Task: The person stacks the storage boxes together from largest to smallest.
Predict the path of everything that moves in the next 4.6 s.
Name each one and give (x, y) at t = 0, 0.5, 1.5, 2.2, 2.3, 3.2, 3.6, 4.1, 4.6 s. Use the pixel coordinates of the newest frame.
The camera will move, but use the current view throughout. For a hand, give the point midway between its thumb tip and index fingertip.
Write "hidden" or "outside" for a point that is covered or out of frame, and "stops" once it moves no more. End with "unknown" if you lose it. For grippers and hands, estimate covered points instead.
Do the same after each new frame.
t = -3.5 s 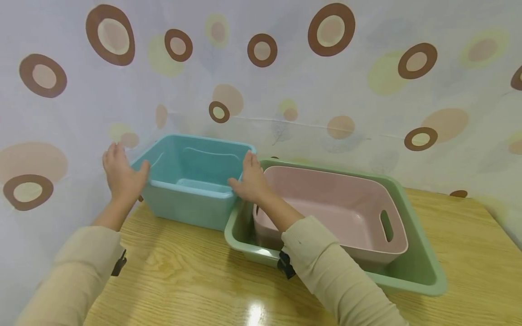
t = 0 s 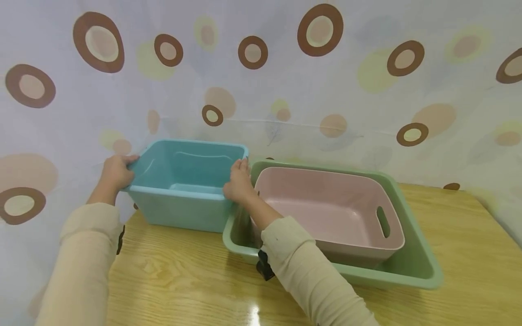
blue plastic storage box: (187, 185) (184, 178) (172, 157) (200, 147) (207, 148) (251, 150) (271, 155) (289, 158) (307, 160)
left hand: (143, 164) (136, 154) (118, 129) (145, 115) (152, 115) (194, 119) (213, 120) (228, 121) (243, 124)
right hand: (243, 170) (243, 160) (243, 135) (276, 133) (283, 133) (325, 135) (336, 134) (359, 132) (380, 135)

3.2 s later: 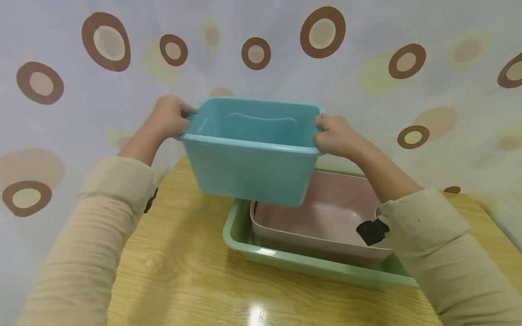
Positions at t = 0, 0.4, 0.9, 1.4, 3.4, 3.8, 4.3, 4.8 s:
blue plastic storage box: (253, 149) (272, 154) (290, 157) (307, 160) (337, 174) (336, 181) (333, 185) (331, 190)
left hand: (198, 118) (215, 120) (231, 120) (245, 124) (273, 138) (272, 147) (265, 160) (269, 167)
right hand: (325, 136) (336, 135) (359, 134) (379, 137) (416, 153) (409, 160) unknown

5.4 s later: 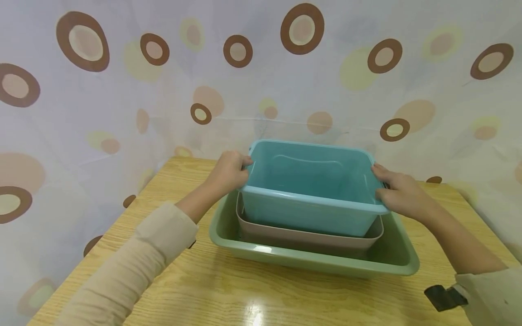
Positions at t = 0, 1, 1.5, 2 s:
left hand: (254, 164) (248, 176) (254, 173) unknown

